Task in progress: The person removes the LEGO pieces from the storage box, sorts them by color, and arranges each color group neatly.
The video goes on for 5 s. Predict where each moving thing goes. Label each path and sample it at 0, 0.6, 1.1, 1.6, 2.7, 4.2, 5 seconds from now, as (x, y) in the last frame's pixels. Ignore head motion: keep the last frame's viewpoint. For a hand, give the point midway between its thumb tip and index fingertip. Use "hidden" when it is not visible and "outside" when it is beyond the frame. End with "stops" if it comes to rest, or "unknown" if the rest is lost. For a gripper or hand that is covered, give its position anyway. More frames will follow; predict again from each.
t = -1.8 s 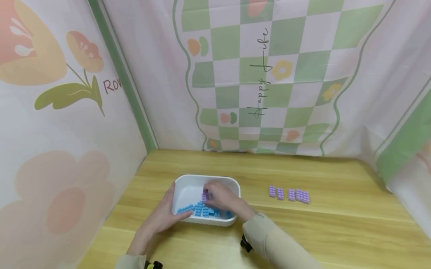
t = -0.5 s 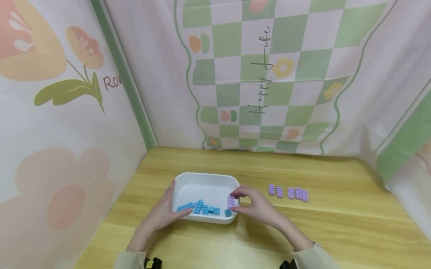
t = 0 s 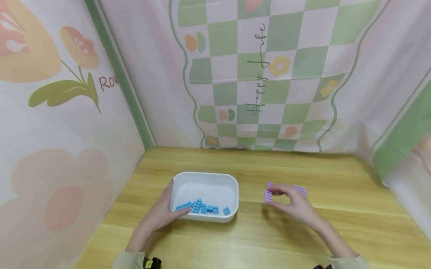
purple LEGO brick: (268, 197) (310, 193) (311, 194) hidden (310, 195) stops
small square blue LEGO brick: (210, 208) (210, 208) (210, 208) (210, 208) (210, 208) (208, 203) (209, 196)
right hand: (276, 198) (318, 193) (319, 194) (298, 182) (220, 199) (215, 205) (214, 198)

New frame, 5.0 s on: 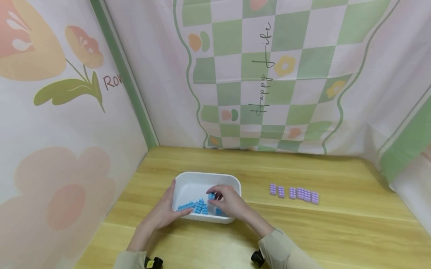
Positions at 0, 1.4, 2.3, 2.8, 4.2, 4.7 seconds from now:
small square blue LEGO brick: (211, 197) (253, 193) (279, 207) stops
right hand: (216, 198) (257, 192) (282, 208) (281, 205) (217, 204) (217, 210)

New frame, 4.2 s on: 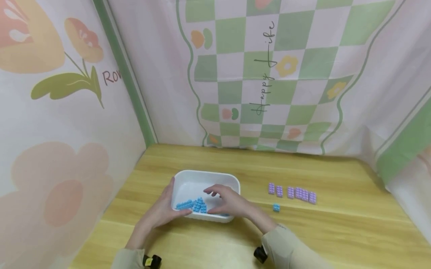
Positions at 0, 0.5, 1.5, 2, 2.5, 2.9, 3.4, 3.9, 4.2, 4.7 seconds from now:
medium blue LEGO brick: (203, 208) (203, 208) (204, 204) (203, 200) (203, 198) (205, 192) (226, 195) (254, 194) (270, 199) (283, 207)
right hand: (216, 203) (216, 209) (213, 207) (212, 202) (212, 199) (214, 194) (234, 196) (263, 194) (278, 198) (290, 206)

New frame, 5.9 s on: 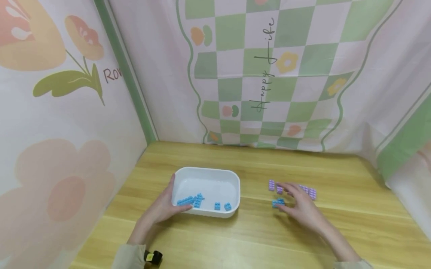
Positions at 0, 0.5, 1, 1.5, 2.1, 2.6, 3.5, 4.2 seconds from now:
long blue LEGO piece with pegs: (198, 200) (198, 200) (198, 200) (198, 200) (198, 200) (198, 199) (196, 196) (203, 189)
right hand: (284, 195) (250, 190) (231, 192) (219, 196) (212, 201) (208, 201) (205, 195) (212, 189)

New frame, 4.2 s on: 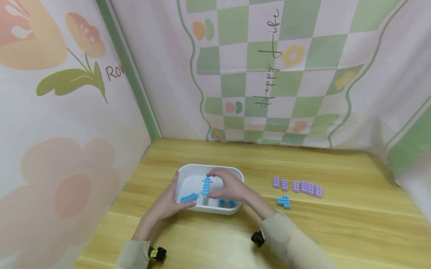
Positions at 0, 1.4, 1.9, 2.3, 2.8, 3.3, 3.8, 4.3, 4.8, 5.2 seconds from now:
long blue LEGO piece with pegs: (206, 187) (255, 200) (290, 206) (301, 210) (297, 211) stops
right hand: (215, 186) (266, 198) (300, 204) (311, 210) (307, 210) (304, 205) (283, 191) (251, 183) (219, 186) (210, 191)

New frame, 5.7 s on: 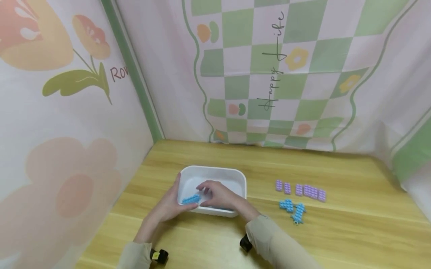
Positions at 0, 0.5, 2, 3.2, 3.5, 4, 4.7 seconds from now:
long blue LEGO piece with pegs: (191, 200) (192, 200) (195, 194) (211, 181) (219, 184) (238, 191) (291, 205)
right hand: (208, 197) (206, 200) (202, 196) (219, 182) (227, 184) (246, 190) (299, 205)

